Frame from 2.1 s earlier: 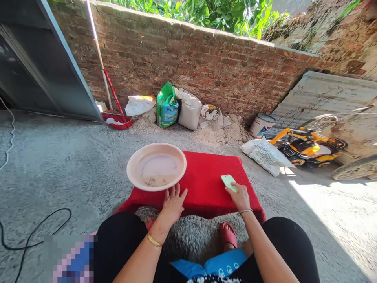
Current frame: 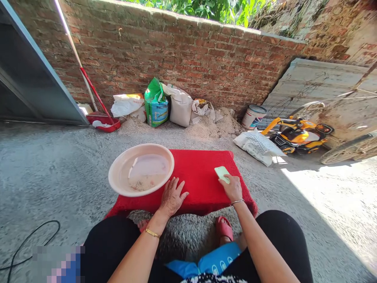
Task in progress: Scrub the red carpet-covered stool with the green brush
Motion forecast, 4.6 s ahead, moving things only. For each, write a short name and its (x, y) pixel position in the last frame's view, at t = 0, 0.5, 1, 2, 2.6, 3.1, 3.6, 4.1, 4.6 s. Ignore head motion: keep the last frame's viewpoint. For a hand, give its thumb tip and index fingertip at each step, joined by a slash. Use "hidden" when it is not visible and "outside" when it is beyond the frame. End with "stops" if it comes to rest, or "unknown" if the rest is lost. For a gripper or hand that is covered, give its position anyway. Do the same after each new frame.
light green scrub brush: (223, 175) (225, 170) (208, 175) (244, 174) (227, 169) (201, 170) (234, 170) (192, 168) (219, 167)
left hand: (186, 192)/(183, 181) (184, 188)/(182, 181) (182, 188)/(182, 181) (193, 193)/(191, 182) (197, 199)/(195, 186) (199, 206)/(196, 186) stops
right hand: (221, 179)/(224, 176) (225, 176)/(226, 172) (207, 181)/(208, 176) (241, 178)/(245, 175) (224, 174)/(228, 170) (200, 177)/(202, 171) (231, 172)/(236, 171) (191, 174)/(194, 168) (215, 171)/(220, 168)

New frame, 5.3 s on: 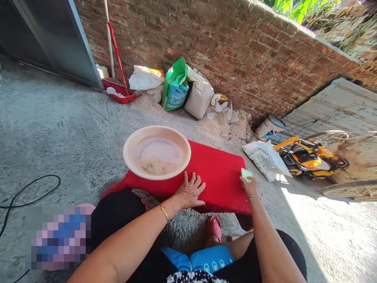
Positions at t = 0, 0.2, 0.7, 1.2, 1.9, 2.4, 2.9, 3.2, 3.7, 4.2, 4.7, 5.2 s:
light green scrub brush: (247, 176) (223, 165) (229, 165) (205, 159) (207, 156) (209, 155) (199, 151) (193, 150) (240, 162) (267, 183) (239, 173) (244, 175)
right hand: (241, 176)/(247, 178) (218, 170)/(223, 167) (225, 168)/(229, 166) (203, 164)/(206, 160) unknown

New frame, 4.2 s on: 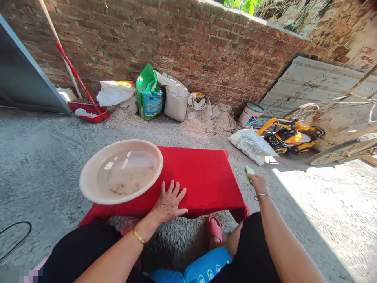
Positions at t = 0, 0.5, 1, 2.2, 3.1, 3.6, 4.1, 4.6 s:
light green scrub brush: (250, 172) (221, 168) (225, 170) (211, 177) (180, 179) (163, 186) (213, 188) (182, 194)
left hand: (188, 211)/(185, 190) (186, 210)/(185, 190) (191, 214)/(193, 193) (177, 214)/(175, 193) (179, 233)/(181, 227) (178, 239)/(176, 235) (179, 232)/(177, 230) (169, 200)/(171, 195)
right hand: (248, 173)/(249, 177) (219, 175)/(221, 170) (223, 175)/(225, 171) (208, 184)/(211, 179) (175, 186)/(184, 184) (154, 190)/(165, 191) (205, 189)/(214, 193) (176, 202)/(184, 199)

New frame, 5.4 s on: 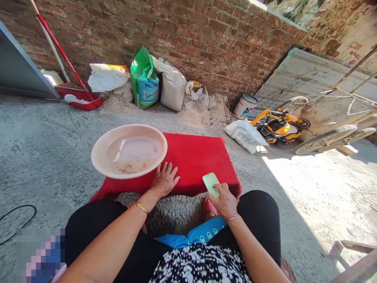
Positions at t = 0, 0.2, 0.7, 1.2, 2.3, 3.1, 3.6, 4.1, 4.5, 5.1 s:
light green scrub brush: (212, 185) (240, 187) (218, 184) (216, 184) (212, 182) (206, 178) (240, 180) (206, 181) (239, 183) (215, 180)
right hand: (210, 192)/(213, 187) (234, 190)/(239, 188) (215, 191)/(217, 185) (215, 192)/(216, 185) (209, 190)/(211, 183) (203, 186)/(206, 179) (234, 182)/(239, 180) (205, 189)/(206, 182) (234, 185)/(238, 182) (213, 186)/(215, 179)

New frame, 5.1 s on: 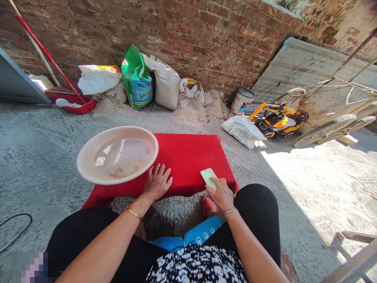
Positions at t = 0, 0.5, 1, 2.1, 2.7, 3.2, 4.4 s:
light green scrub brush: (210, 179) (215, 178) (226, 178) (226, 177) (217, 175) (195, 178) (208, 175)
right hand: (208, 186)/(210, 179) (212, 183)/(214, 177) (222, 181)/(226, 177) (222, 180)/(226, 176) (215, 181)/(219, 175) (195, 188)/(196, 179) (207, 182)/(209, 176)

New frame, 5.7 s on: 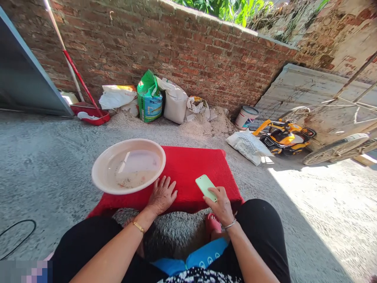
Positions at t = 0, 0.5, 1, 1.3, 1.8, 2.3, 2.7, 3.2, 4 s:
light green scrub brush: (207, 188) (217, 186) (195, 190) (205, 186) (231, 188) (243, 196) (229, 200) (218, 203) (189, 186)
left hand: (175, 190)/(175, 182) (175, 191)/(176, 183) (175, 191)/(175, 183) (176, 190)/(176, 182) (175, 190)/(176, 182) (174, 190)/(175, 182) (174, 190)/(175, 183) (173, 190)/(174, 183) (166, 202)/(168, 186)
right hand: (206, 197)/(207, 189) (215, 193)/(218, 188) (195, 201)/(195, 192) (204, 194)/(207, 188) (227, 190)/(230, 189) (247, 198)/(245, 199) (234, 202)/(230, 200) (223, 206)/(217, 205) (190, 195)/(190, 187)

